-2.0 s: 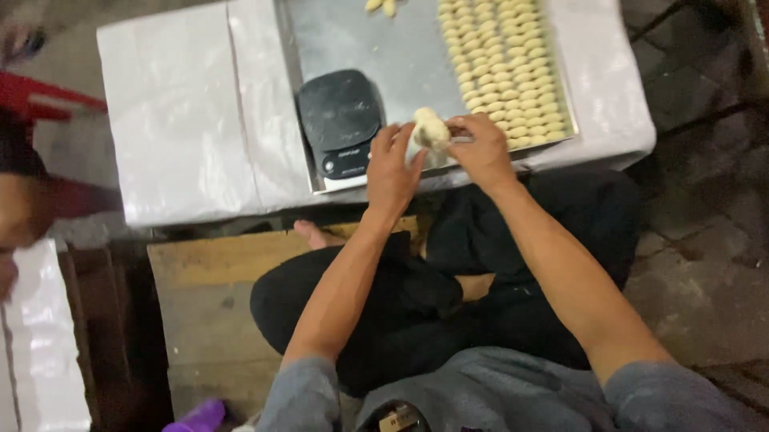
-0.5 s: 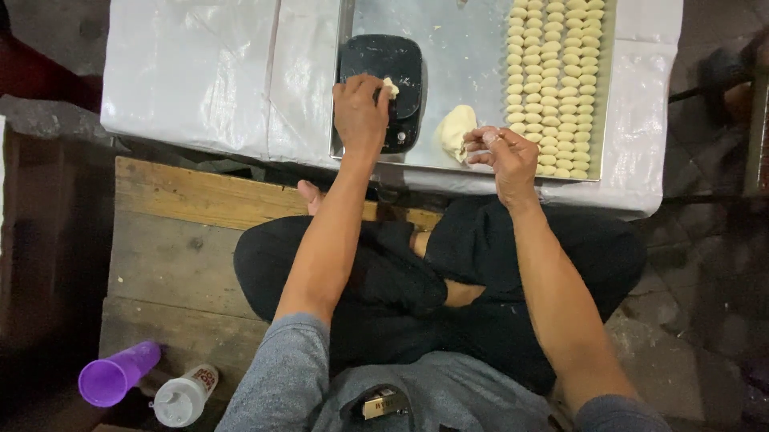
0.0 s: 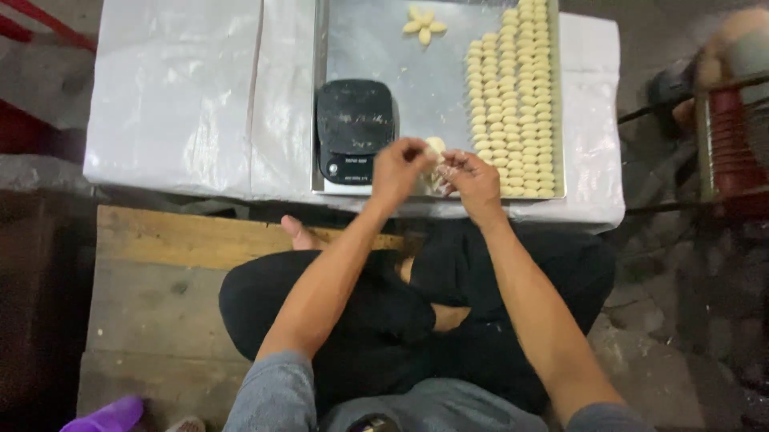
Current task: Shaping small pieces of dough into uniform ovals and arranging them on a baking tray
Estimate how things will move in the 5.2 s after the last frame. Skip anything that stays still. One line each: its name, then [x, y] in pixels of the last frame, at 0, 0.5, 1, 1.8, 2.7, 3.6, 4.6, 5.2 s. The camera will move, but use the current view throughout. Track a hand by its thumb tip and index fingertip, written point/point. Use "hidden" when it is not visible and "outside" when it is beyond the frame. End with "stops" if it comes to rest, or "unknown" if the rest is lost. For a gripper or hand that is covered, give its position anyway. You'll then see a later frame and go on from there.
small piece of dough: [431, 154] [440, 164] [435, 158] [445, 169] hidden hidden [492, 171] hidden
left hand: [429, 154]/[424, 148] [436, 157]/[433, 157] [436, 163]/[435, 155] [448, 157]/[446, 158] [394, 142]/[426, 136] [402, 161]/[437, 169] [383, 144]/[396, 134] [409, 150]/[413, 143]
right hand: [442, 170]/[447, 156] [443, 168]/[449, 150] [438, 163]/[439, 156] [445, 168]/[452, 152] [415, 162]/[434, 105] [416, 160]/[435, 112] [479, 176]/[481, 167] [471, 184]/[472, 183]

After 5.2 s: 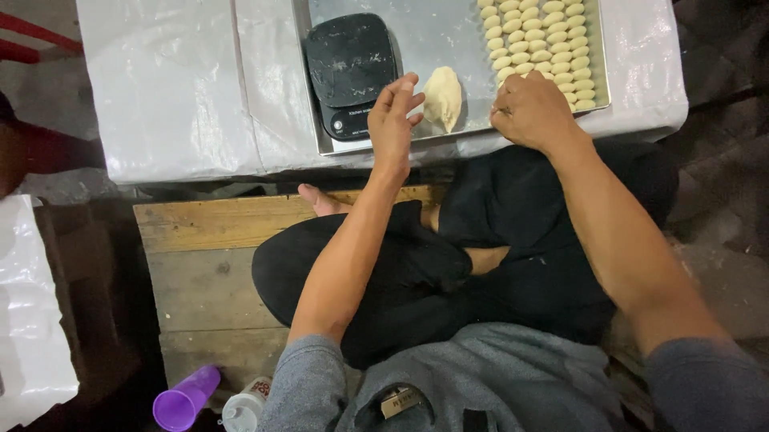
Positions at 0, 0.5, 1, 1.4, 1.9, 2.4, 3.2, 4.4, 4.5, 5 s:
small piece of dough: hidden hidden [461, 111] [412, 94] [355, 73] [458, 101] [452, 105] hidden hidden hidden
left hand: [410, 86]/[415, 77] [429, 120]/[446, 93] [432, 111]/[438, 91] [439, 102]/[437, 82] [351, 76]/[339, 64] [453, 109]/[451, 95] [447, 98]/[451, 109] [387, 152]/[402, 83] [411, 144]/[412, 98] [409, 78]/[430, 86]
right hand: [492, 112]/[494, 110] [450, 123]/[462, 108] [460, 109]/[466, 92] [475, 94]/[465, 76] [481, 90]/[472, 86] [463, 98]/[467, 90] [459, 104]/[460, 90] [427, 121]/[431, 42] [426, 120]/[429, 41] [400, 150]/[391, 93]

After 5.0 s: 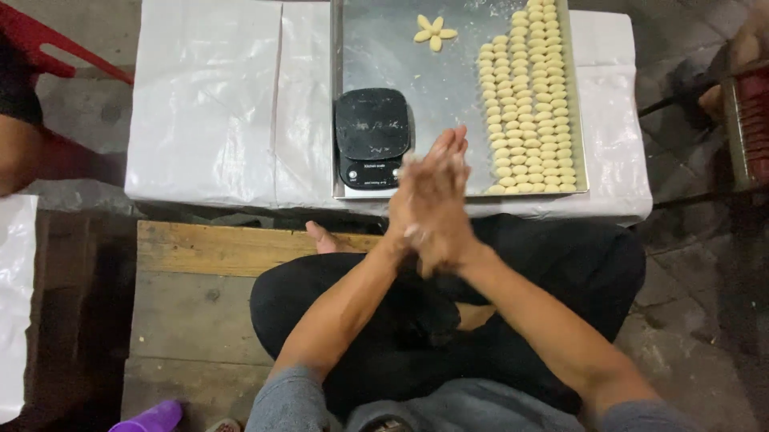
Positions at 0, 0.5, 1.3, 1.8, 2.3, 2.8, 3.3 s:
small piece of dough: hidden hidden hidden [430, 185] [495, 176] stops
left hand: [430, 144]/[446, 153] [429, 170]/[443, 176] [421, 157]/[455, 158] [397, 153]/[438, 143] [414, 154]/[433, 152] [424, 155]/[429, 150] [422, 179]/[424, 177]
right hand: [414, 202]/[414, 153] [429, 175]/[441, 125] [452, 161]/[456, 119] [439, 190]/[437, 175] [499, 176]/[498, 169] [504, 173]/[500, 166] [438, 190]/[437, 159]

